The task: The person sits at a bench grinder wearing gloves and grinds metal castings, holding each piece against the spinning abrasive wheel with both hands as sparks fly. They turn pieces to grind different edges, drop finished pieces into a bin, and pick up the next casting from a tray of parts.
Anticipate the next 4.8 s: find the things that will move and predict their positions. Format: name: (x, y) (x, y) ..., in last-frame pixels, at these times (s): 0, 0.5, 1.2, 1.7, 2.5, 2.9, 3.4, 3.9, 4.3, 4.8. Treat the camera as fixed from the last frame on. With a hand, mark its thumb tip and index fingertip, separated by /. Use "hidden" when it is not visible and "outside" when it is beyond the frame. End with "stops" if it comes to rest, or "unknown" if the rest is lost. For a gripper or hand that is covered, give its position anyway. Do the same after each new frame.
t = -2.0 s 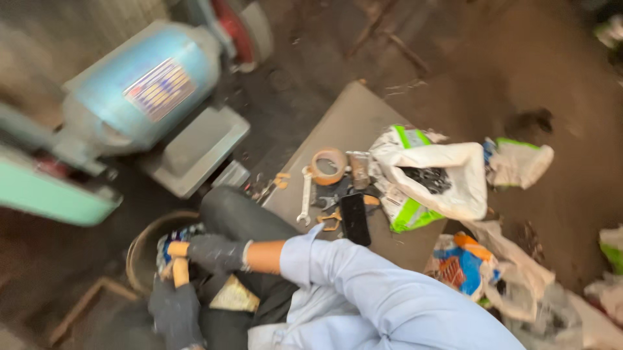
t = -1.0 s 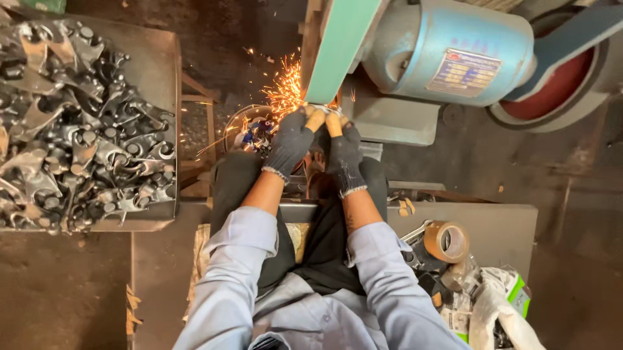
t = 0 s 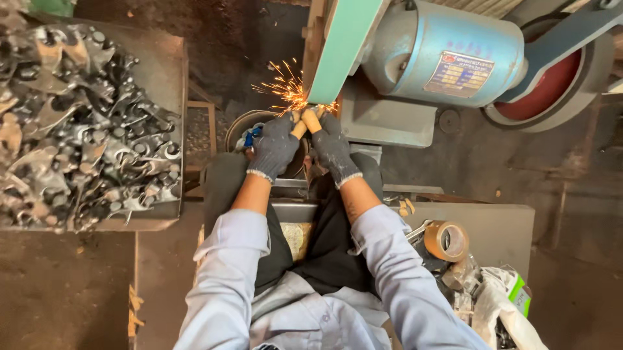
forked metal casting: (306, 110) (310, 112) (310, 109) (335, 114) (304, 185) (320, 193) (327, 161) (321, 131) (332, 149) (325, 159)
left hand: (303, 122)/(298, 116) (315, 120)/(308, 113) (307, 117)/(306, 112) (330, 124)/(329, 118) (301, 220)/(307, 203) (307, 217)/(313, 190) (333, 188)/(338, 166) (317, 118)/(327, 115) (329, 173)/(333, 136) (329, 185)/(329, 146)
right hand: (308, 112)/(307, 112) (299, 127)/(310, 114) (317, 116)/(311, 116) (345, 119)/(339, 121) (312, 218)/(322, 200) (314, 215)/(327, 205) (327, 191)/(330, 151) (312, 130)/(307, 126) (326, 162)/(325, 138) (329, 172)/(317, 166)

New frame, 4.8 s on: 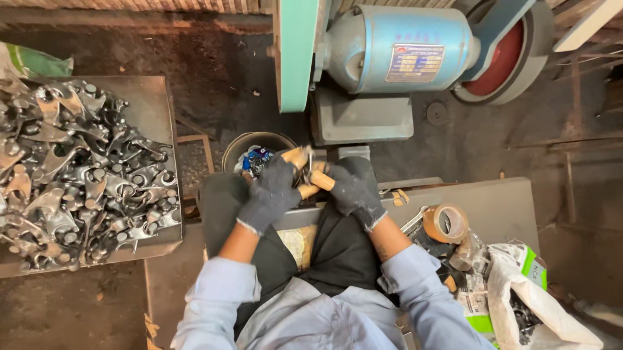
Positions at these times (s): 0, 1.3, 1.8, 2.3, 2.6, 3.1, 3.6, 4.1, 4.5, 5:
forked metal casting: (309, 163) (295, 130) (317, 126) (292, 148) hidden hidden hidden hidden hidden hidden
forked metal casting: hidden hidden hidden hidden hidden (293, 173) (290, 128) (296, 120) (319, 121) (301, 125)
left hand: (315, 187)/(309, 151) (289, 140)/(287, 132) (318, 141)/(316, 139) (191, 140)/(184, 142) (174, 126)/(165, 109) (301, 182)/(291, 172) (290, 135)/(288, 136) (295, 125)/(294, 123) (320, 129)/(319, 130) (298, 142)/(294, 133)
right hand: (314, 175)/(304, 172) (296, 132)/(293, 135) (327, 121)/(322, 121) (320, 167)/(309, 152) (264, 196)/(263, 184) (302, 163)/(297, 172) (299, 124)/(291, 127) (306, 122)/(300, 124) (329, 122)/(326, 118) (306, 131)/(303, 130)

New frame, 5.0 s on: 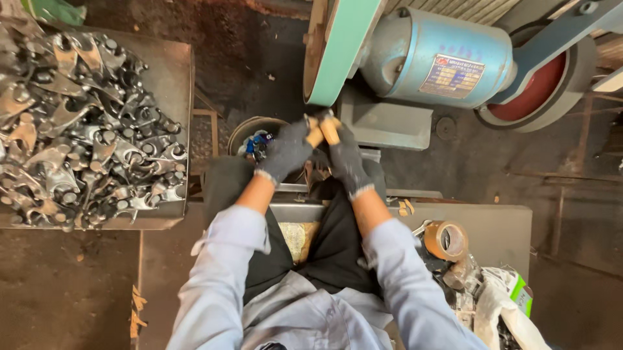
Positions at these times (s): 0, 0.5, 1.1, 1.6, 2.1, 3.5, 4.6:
forked metal casting: (319, 118) (318, 115) (322, 148) (314, 120) (318, 116) (321, 124) (319, 161)
left hand: (313, 134)/(311, 124) (318, 128)/(313, 122) (321, 159)/(319, 147) (309, 133)/(314, 130) (314, 121)/(311, 118) (320, 117)/(331, 120) (334, 188)/(318, 159)
right hand: (325, 124)/(320, 122) (322, 116)/(313, 119) (322, 149)/(319, 154) (319, 126)/(314, 127) (325, 122)/(317, 122) (321, 135)/(312, 117) (319, 186)/(314, 165)

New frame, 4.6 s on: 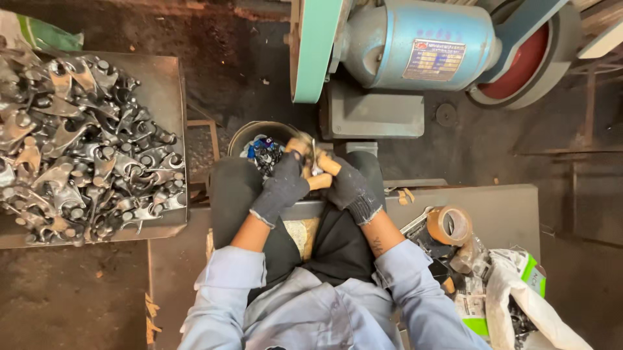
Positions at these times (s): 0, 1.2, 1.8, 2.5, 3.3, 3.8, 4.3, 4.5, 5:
forked metal casting: (313, 157) (320, 136) (311, 111) (329, 116) hidden hidden hidden hidden hidden
forked metal casting: hidden hidden hidden hidden (296, 146) (301, 112) (323, 114) (308, 112) (324, 122)
left hand: (330, 183)/(313, 156) (326, 160)/(327, 128) (307, 117)/(305, 116) (289, 124)/(283, 109) (291, 156)/(291, 150) (302, 126)/(295, 122) (318, 117)/(316, 117) (300, 122)/(297, 116) (324, 132)/(322, 124)
right hand: (315, 182)/(309, 162) (311, 148)/(306, 139) (314, 119)/(311, 123) (329, 129)/(330, 109) (304, 151)/(306, 131) (294, 128)/(296, 122) (326, 116)/(320, 117) (318, 116)/(317, 119) (334, 127)/(341, 108)

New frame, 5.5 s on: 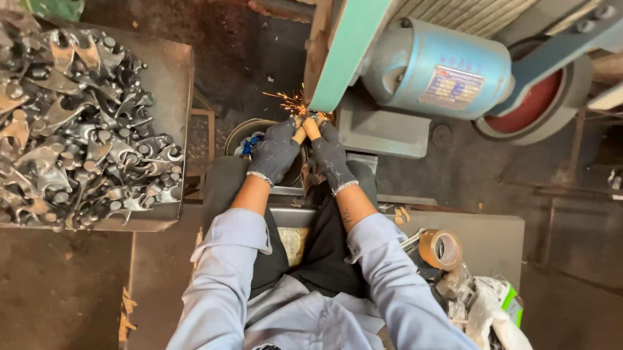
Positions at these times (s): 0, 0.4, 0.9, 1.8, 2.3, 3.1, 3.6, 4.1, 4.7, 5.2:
forked metal casting: (308, 117) (314, 123) (323, 126) (323, 123) (333, 124) (310, 169) (316, 182) (315, 126) (323, 156) (327, 172)
left hand: (298, 132)/(300, 119) (313, 136)/(308, 131) (319, 143)/(319, 141) (323, 128)/(321, 124) (334, 129)/(331, 125) (301, 207)/(296, 187) (325, 214)/(327, 185) (320, 133)/(323, 131) (321, 174)/(319, 141) (335, 192)/(336, 151)
right hand: (309, 123)/(308, 124) (324, 122)/(313, 123) (321, 129)/(317, 127) (332, 126)/(325, 129) (343, 130)/(332, 128) (304, 197)/(313, 180) (322, 199)/(331, 179) (300, 140)/(300, 141) (311, 175)/(317, 142) (323, 189)/(315, 171)

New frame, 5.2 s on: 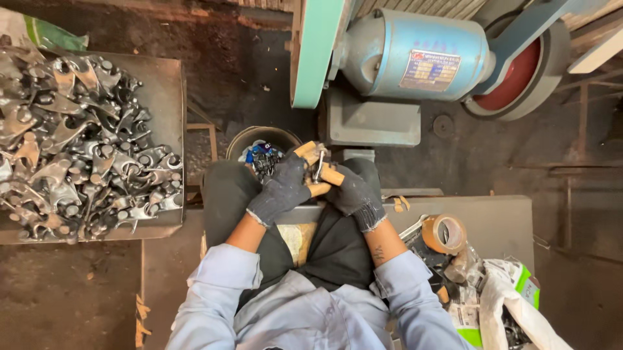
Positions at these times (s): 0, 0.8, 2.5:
forked metal casting: (319, 165) (310, 127) (307, 141)
left hand: (328, 183)/(325, 144) (311, 135)/(315, 130) (242, 138)/(239, 129)
right hand: (318, 182)/(309, 167) (305, 140)/(309, 138) (324, 140)/(323, 132)

